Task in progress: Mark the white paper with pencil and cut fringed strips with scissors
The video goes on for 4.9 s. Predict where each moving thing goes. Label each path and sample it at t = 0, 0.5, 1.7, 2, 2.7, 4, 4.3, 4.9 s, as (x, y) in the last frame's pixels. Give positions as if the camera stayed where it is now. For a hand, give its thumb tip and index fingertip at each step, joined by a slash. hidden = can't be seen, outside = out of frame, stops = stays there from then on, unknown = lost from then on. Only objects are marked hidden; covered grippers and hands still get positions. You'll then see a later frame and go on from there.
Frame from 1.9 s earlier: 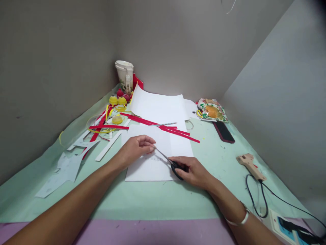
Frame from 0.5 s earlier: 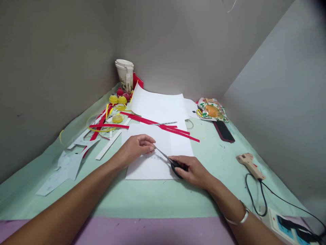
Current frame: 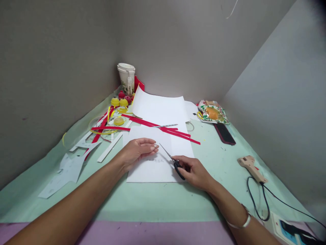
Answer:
small white paper strip: (156, 146) (156, 146) (146, 171) (147, 175) (150, 174) (149, 166) (149, 176) (147, 173)
left hand: (156, 148)/(155, 143) (155, 148)/(154, 143) (149, 170)/(146, 170) (148, 175)/(148, 175) (149, 175)/(148, 178) (147, 167)/(146, 170) (149, 175)/(148, 177) (145, 171)/(146, 175)

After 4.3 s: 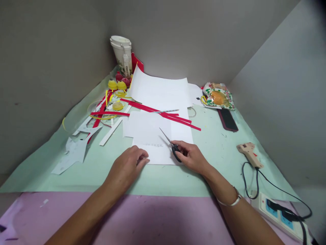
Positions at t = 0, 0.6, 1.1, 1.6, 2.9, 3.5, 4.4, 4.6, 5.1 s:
black-handled scissors: (172, 146) (171, 147) (166, 174) (166, 170) (164, 173) stops
left hand: (147, 159)/(147, 160) (143, 155)/(144, 158) (142, 160)/(145, 162) (142, 159)/(145, 160) (140, 161)/(140, 164) stops
right hand: (176, 154)/(171, 144) (176, 156)/(169, 146) (176, 184)/(167, 182) (176, 179)/(165, 175) (166, 177)/(163, 177) stops

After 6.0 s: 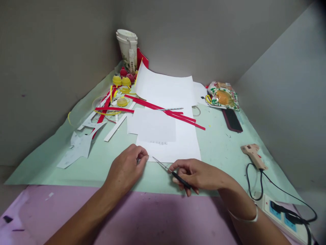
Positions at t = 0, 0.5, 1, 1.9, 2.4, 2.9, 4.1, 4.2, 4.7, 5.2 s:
black-handled scissors: (172, 173) (170, 170) (170, 168) (171, 165) (169, 168) (168, 171) (179, 157) (178, 157) (176, 160) (180, 146)
small white paper strip: (148, 156) (149, 159) (148, 157) (145, 152) (147, 155) (147, 154) (162, 142) (161, 142) (158, 142) hidden
left hand: (146, 156)/(146, 159) (146, 158)/(147, 160) (147, 157)/(147, 157) (144, 154)/(145, 154) (147, 156)/(147, 155) (145, 155)/(146, 156) (158, 144)/(160, 146) (157, 144)/(159, 145) (155, 144)/(157, 142) (157, 146)/(158, 147)
right hand: (174, 178)/(170, 176) (172, 173)/(166, 174) (174, 167)/(165, 172) (174, 167)/(167, 169) (170, 172)/(166, 172) (170, 175)/(166, 175) (183, 163)/(178, 162) (181, 163)/(177, 162) (181, 166)/(175, 164) (181, 153)/(176, 149)

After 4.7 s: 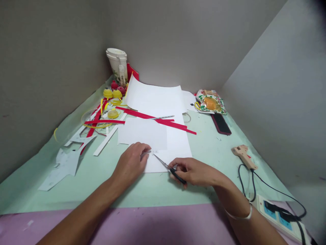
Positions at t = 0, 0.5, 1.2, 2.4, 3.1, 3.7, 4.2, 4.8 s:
black-handled scissors: (170, 169) (172, 154) (169, 152) stops
left hand: (147, 154)/(150, 152) (150, 156)/(151, 158) (151, 158)/(153, 162) (153, 161)/(154, 161) (154, 169)/(153, 164) (154, 171)/(153, 170) stops
right hand: (174, 175)/(169, 174) (174, 161)/(169, 158) (171, 158)/(167, 153) stops

